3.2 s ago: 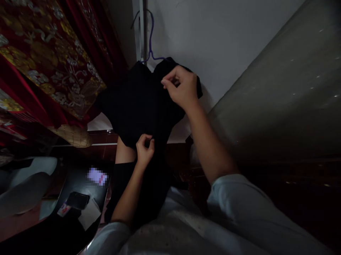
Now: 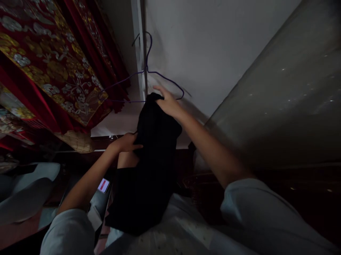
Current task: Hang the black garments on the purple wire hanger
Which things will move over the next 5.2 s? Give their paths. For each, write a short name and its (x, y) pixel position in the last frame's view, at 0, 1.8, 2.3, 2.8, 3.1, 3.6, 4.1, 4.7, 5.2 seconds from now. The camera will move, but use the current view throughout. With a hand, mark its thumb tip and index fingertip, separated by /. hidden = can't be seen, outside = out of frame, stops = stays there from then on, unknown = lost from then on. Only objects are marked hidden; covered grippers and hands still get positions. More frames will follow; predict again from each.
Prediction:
black zip-up dress: (156, 145) (163, 133) (157, 129) (167, 116) (145, 144) (126, 151) (144, 126) (153, 126) (149, 128)
purple wire hanger: (147, 73) (147, 73) (145, 69) (163, 25) (121, 76) (95, 102) (120, 60) (141, 63) (139, 69)

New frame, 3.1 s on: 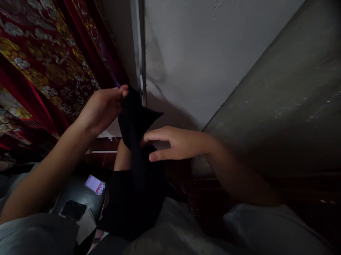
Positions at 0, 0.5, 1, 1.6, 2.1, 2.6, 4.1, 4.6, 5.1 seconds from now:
black zip-up dress: (139, 149) (121, 154) (140, 130) (150, 129) (146, 131) (146, 132) (144, 128) (136, 127) (145, 140)
purple wire hanger: (116, 82) (91, 106) (117, 66) (139, 69) (137, 74) stops
left hand: (120, 90)/(130, 92) (95, 113)/(97, 120) (99, 91)/(96, 83) (141, 133)/(139, 132) (146, 141)/(134, 131) (145, 148)/(146, 144) (137, 107)/(137, 97) (98, 78)/(98, 83) unknown
right hand: (150, 160)/(141, 153) (150, 112)/(150, 90) (176, 68)/(172, 80) (197, 81)/(192, 85) (145, 139)/(146, 136) (145, 142)/(147, 145) (144, 85)/(148, 94) (140, 111)/(146, 115) (148, 135)/(152, 141)

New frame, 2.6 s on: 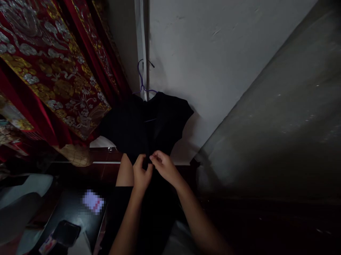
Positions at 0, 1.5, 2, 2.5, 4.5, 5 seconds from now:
black zip-up dress: (150, 145) (150, 142) (141, 141) (149, 154) (154, 147) (158, 146)
left hand: (149, 162)/(150, 158) (143, 120)/(143, 111) (106, 92)/(105, 97) unknown
right hand: (149, 156)/(151, 160) (150, 100)/(155, 108) (145, 124)/(151, 128) (153, 149)/(157, 155) (177, 106)/(178, 99) (186, 90)/(171, 101)

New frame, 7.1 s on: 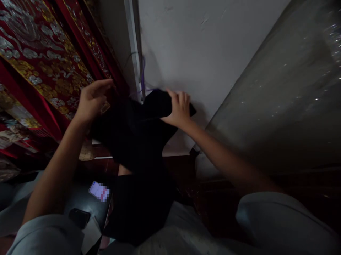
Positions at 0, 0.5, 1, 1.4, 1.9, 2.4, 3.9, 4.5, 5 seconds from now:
black zip-up dress: (143, 142) (147, 137) (147, 137) (146, 137) (146, 138) (148, 138) (141, 128) (146, 143) (147, 142)
left hand: (113, 98)/(117, 89) (140, 131)/(147, 117) (150, 143)/(146, 146) (148, 146)/(145, 144) (146, 150)/(140, 144) (149, 147)/(150, 150) (151, 142)/(153, 142) (145, 107)/(143, 104) (141, 100)/(139, 105)
right hand: (159, 115)/(166, 91) (160, 111)/(165, 83) (159, 115)/(153, 108) (147, 142)/(150, 146) (145, 148)/(148, 149) (151, 147)/(153, 151) (150, 97)/(152, 106) (146, 102)/(152, 108) (148, 114)/(152, 119)

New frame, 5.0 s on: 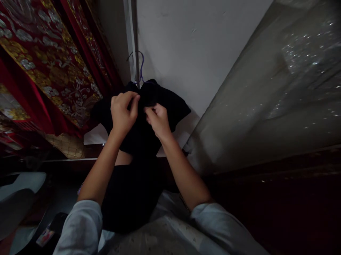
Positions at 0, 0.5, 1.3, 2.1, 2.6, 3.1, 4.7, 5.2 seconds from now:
black zip-up dress: (142, 135) (140, 145) (138, 145) (150, 163) (163, 135) (142, 147) (156, 133) (164, 128)
purple wire hanger: (141, 79) (141, 79) (141, 79) (141, 79) (141, 79) (141, 79) (141, 79) (149, 71)
left hand: (138, 91)/(135, 97) (99, 124)/(104, 128) (115, 123)/(112, 124) (147, 142)/(152, 148) (104, 122)/(104, 126) (99, 118)/(96, 126) (119, 87)/(115, 89) (123, 96)/(127, 90)
right hand: (143, 108)/(147, 113) (151, 137)/(154, 142) (156, 131)/(157, 137) (155, 142)/(150, 136) (200, 89)/(194, 81) (152, 101)/(153, 108) unknown

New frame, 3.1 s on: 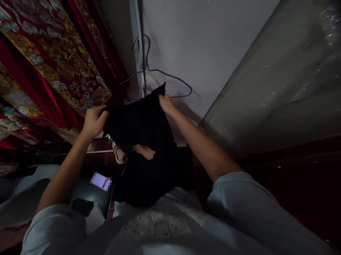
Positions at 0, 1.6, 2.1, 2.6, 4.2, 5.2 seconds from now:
black zip-up dress: (149, 138) (163, 124) (172, 118) (171, 112) (151, 115) (151, 125)
purple wire hanger: (147, 71) (147, 71) (157, 58) (174, 28) (141, 58) (141, 71)
left hand: (107, 111)/(104, 119) (124, 78)/(120, 80) (129, 88)/(133, 80) (131, 68)/(130, 56) (143, 124)/(143, 107) (150, 138)/(148, 140)

